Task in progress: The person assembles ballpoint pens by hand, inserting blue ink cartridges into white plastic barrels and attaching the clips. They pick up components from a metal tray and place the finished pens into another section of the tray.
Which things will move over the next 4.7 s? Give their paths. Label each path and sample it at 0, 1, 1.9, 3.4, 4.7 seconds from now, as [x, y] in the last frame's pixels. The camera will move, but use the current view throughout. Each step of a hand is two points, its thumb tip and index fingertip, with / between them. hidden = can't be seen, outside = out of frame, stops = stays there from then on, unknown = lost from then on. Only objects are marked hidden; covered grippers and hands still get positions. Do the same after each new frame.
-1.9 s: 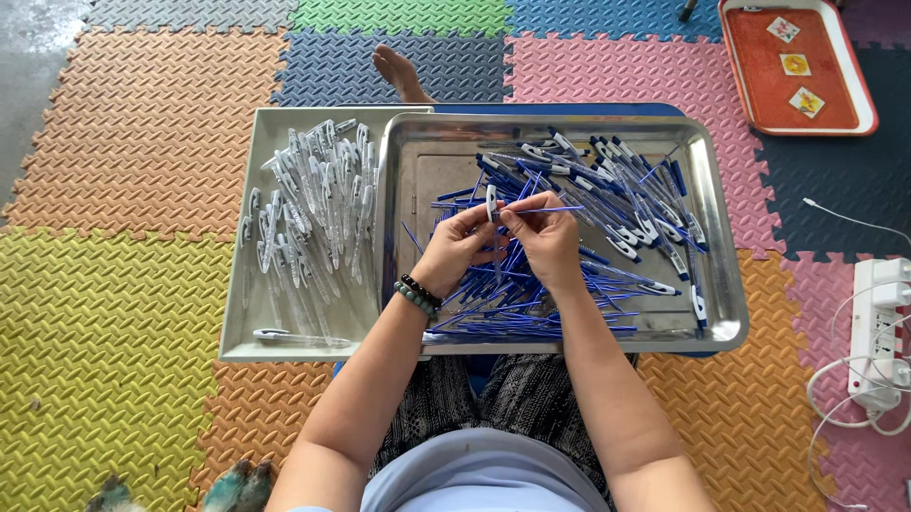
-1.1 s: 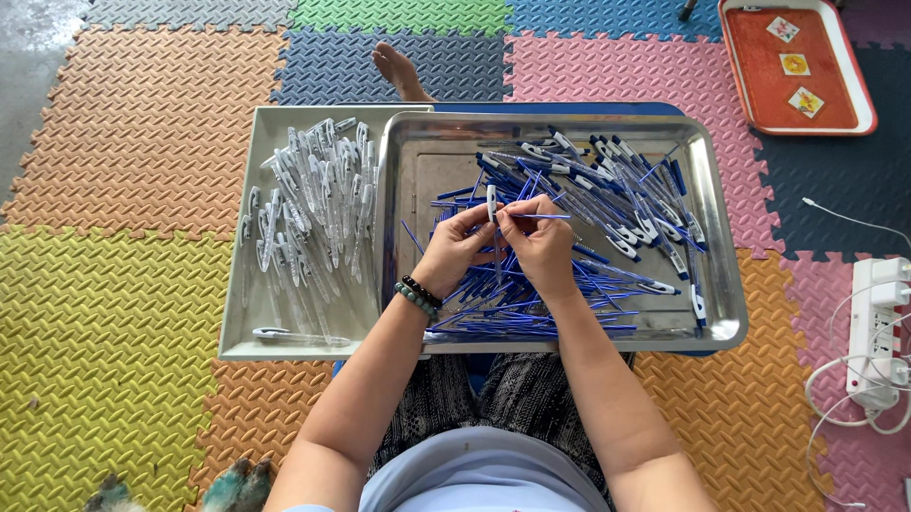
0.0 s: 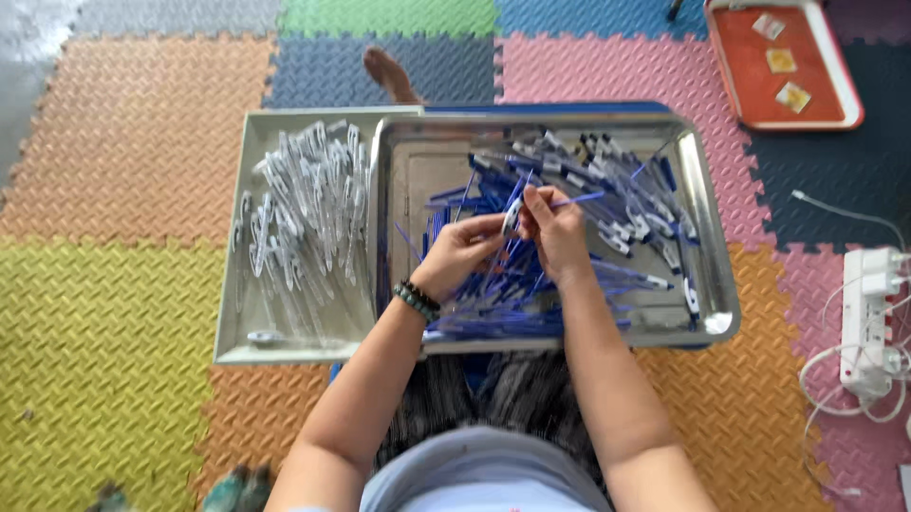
thin blue ink refill: [572, 201] [574, 203] [577, 200] [593, 206] [555, 211]
clear pen barrel with white clip: [505, 232] [508, 233] [507, 232] [487, 266] [458, 279]
left hand: [504, 238]/[509, 216] [506, 240]/[510, 218] [504, 240]/[509, 219] [489, 252]/[500, 223] [462, 265]/[481, 239]
right hand: [527, 188]/[525, 202] [527, 189]/[524, 198] [525, 190]/[527, 200] [548, 183]/[547, 181] [506, 212]/[507, 226]

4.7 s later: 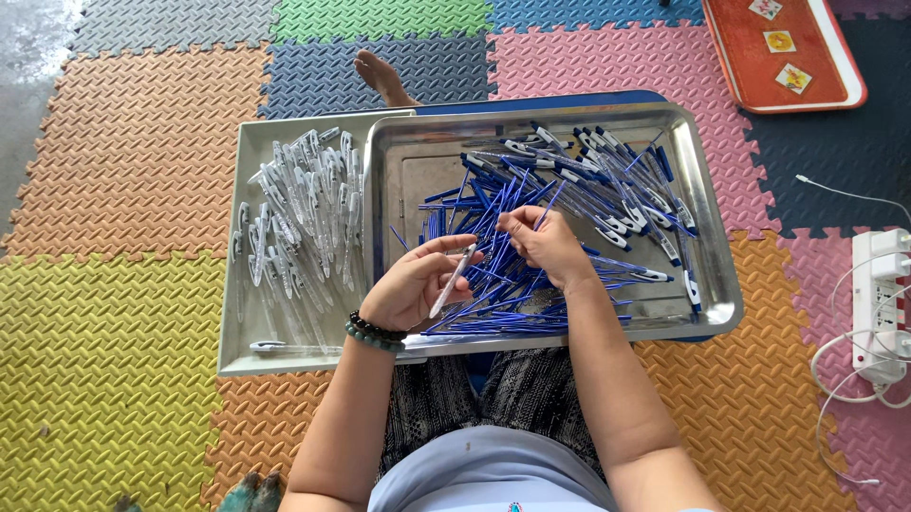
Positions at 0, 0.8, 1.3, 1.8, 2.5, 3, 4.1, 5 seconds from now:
thin blue ink refill: [548, 208] [558, 209] [597, 199] [596, 202] [587, 211] [652, 250] [541, 219] [542, 192]
clear pen barrel with white clip: [453, 280] [475, 260] [506, 224] [503, 218] [460, 194] [313, 203] hidden hidden
clear pen barrel with white clip: [632, 270] [632, 270] [632, 270] [632, 270] [632, 270] [612, 261] [446, 208] [485, 220]
left hand: [456, 266]/[474, 239] [475, 264]/[489, 230] [471, 239]/[495, 229] [473, 240]/[476, 227] [452, 187]/[448, 185] [314, 208]/[312, 199] [446, 192]/[451, 183] [487, 226]/[489, 207]
right hand: [499, 210]/[501, 225] [502, 230]/[496, 215] [549, 194]/[540, 179] [545, 198]/[538, 180] [526, 220]/[524, 205] [625, 270]/[623, 255] [507, 215]/[512, 187] [526, 191]/[529, 202]

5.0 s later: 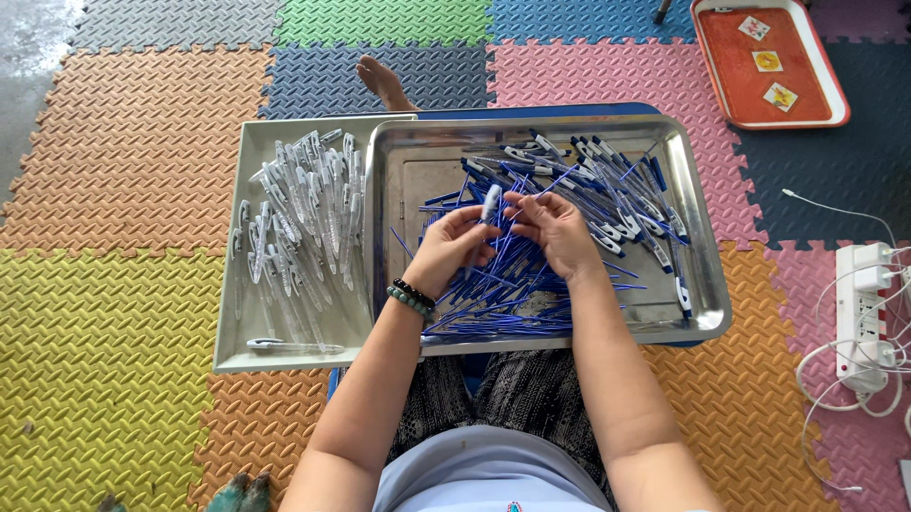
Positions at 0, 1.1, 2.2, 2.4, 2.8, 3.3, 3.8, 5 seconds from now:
thin blue ink refill: [541, 195] [545, 199] [545, 202] [547, 205] [538, 211] [534, 213] [531, 217] [531, 222]
clear pen barrel with white clip: [485, 220] [487, 233] stops
left hand: [487, 227]/[488, 209] [484, 236]/[493, 221] [499, 237]/[486, 188] [498, 236]/[488, 193] stops
right hand: [526, 194]/[528, 204] [503, 215]/[508, 209] [503, 213]/[516, 207] [507, 211]/[519, 208] [499, 220]/[512, 217] [498, 221]/[509, 220] stops

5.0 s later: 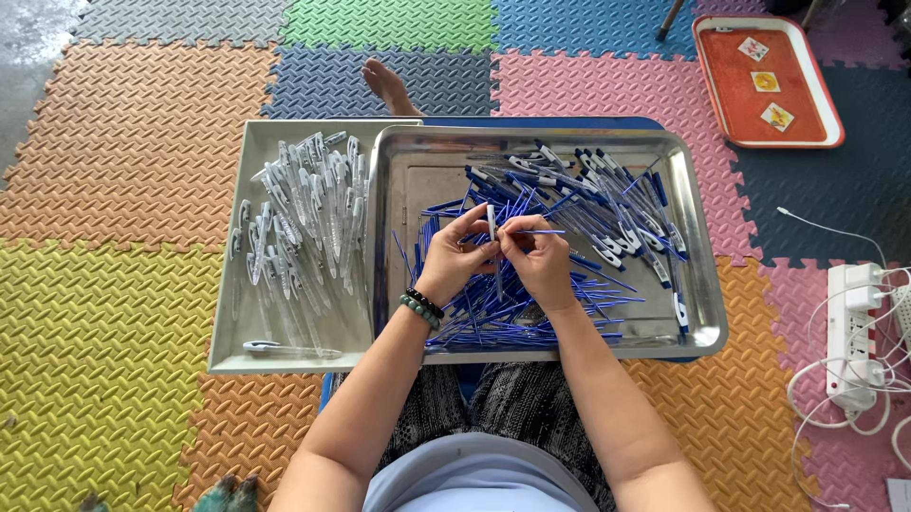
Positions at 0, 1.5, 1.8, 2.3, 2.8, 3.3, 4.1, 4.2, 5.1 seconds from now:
thin blue ink refill: [534, 232] [569, 212] [564, 218] [567, 223] [569, 225] [573, 228] [576, 228] [576, 228] [592, 228]
clear pen barrel with white clip: [494, 245] [501, 251] [509, 261] [510, 266] [509, 266] [509, 268] [508, 271] [509, 271] [503, 277]
left hand: [498, 245]/[485, 204] [507, 245]/[501, 216] [515, 265]/[516, 234] [516, 269]/[519, 238] [514, 269]/[517, 239] [514, 271]/[519, 240] [513, 274]/[518, 244] [513, 273]/[519, 244] [509, 273]/[517, 231]
right hand: [500, 230]/[508, 232] [533, 219]/[535, 211] [529, 213]/[520, 219] [530, 213]/[520, 218] [535, 210]/[517, 209] [534, 213]/[521, 220] [538, 209]/[520, 213] [540, 208]/[518, 209] [547, 203]/[543, 209]

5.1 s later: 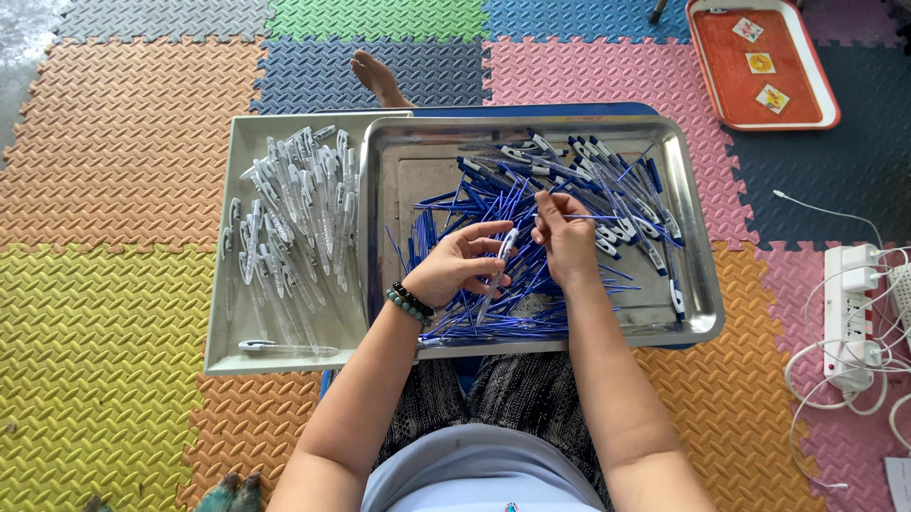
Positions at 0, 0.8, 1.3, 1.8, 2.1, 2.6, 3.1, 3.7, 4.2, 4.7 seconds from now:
thin blue ink refill: [587, 218] [606, 218] [599, 216] [568, 214] [637, 243] [655, 236] [549, 220] [538, 196] [539, 201] [531, 209]
clear pen barrel with white clip: [497, 270] [473, 273] [468, 240] [432, 221] [328, 206] [324, 231] stops
clear pen barrel with white clip: [601, 240] [601, 240] [601, 240] [601, 240] [595, 231] [594, 218] [495, 211] [492, 225] stops
left hand: [504, 266]/[511, 223] [483, 255]/[502, 241] [498, 243]/[497, 238] [447, 239]/[452, 225] [334, 227]/[342, 210] [409, 201]/[407, 174] [493, 219]/[498, 204] [493, 225]/[493, 200] stops
right hand: [541, 193]/[537, 200] [568, 186]/[562, 197] [556, 184]/[546, 194] [514, 220]/[536, 207] [604, 251]/[613, 243] [614, 233]/[622, 221] [530, 214]/[529, 194] [498, 201]/[506, 200] [501, 203]/[516, 201] [497, 207]/[514, 204]

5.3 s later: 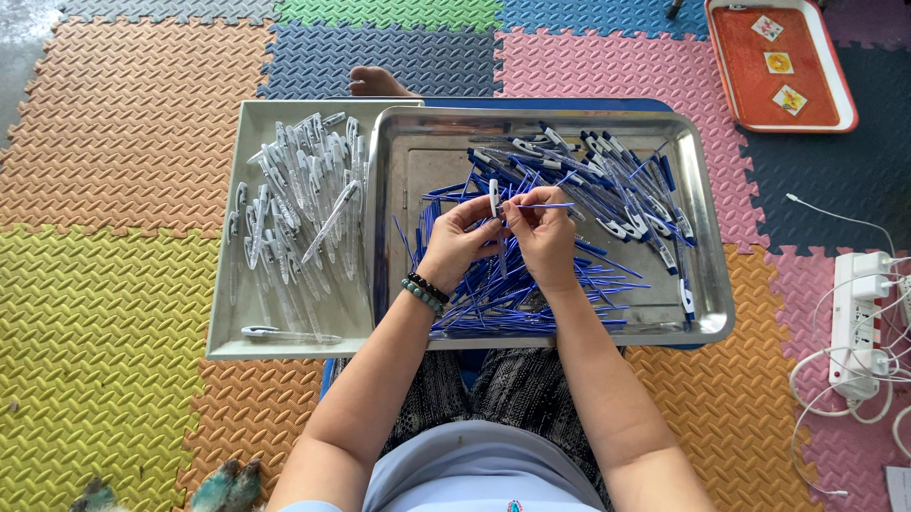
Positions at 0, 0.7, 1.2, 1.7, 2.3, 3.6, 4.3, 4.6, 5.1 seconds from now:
thin blue ink refill: [541, 206] [561, 189] [556, 189] [548, 191] [555, 186] [559, 193] [566, 194] [571, 195] [563, 218]
clear pen barrel with white clip: [498, 220] [514, 246] [512, 248] [509, 250] [510, 256] [491, 252] [443, 226] [440, 228] [363, 173]
left hand: [500, 219]/[497, 195] [517, 248]/[522, 221] [515, 251]/[522, 227] [513, 250]/[521, 229] [512, 256]/[521, 237] [502, 233]/[513, 224] [466, 208]/[484, 206] [460, 210]/[478, 206] [372, 196]/[360, 154]
right hand: [508, 203]/[527, 202] [539, 186]/[528, 196] [530, 190]/[517, 198] [523, 194]/[518, 203] [530, 190]/[526, 197] [535, 192]/[530, 186] [546, 187]/[539, 181] [545, 186]/[543, 182] [583, 182]/[557, 174]

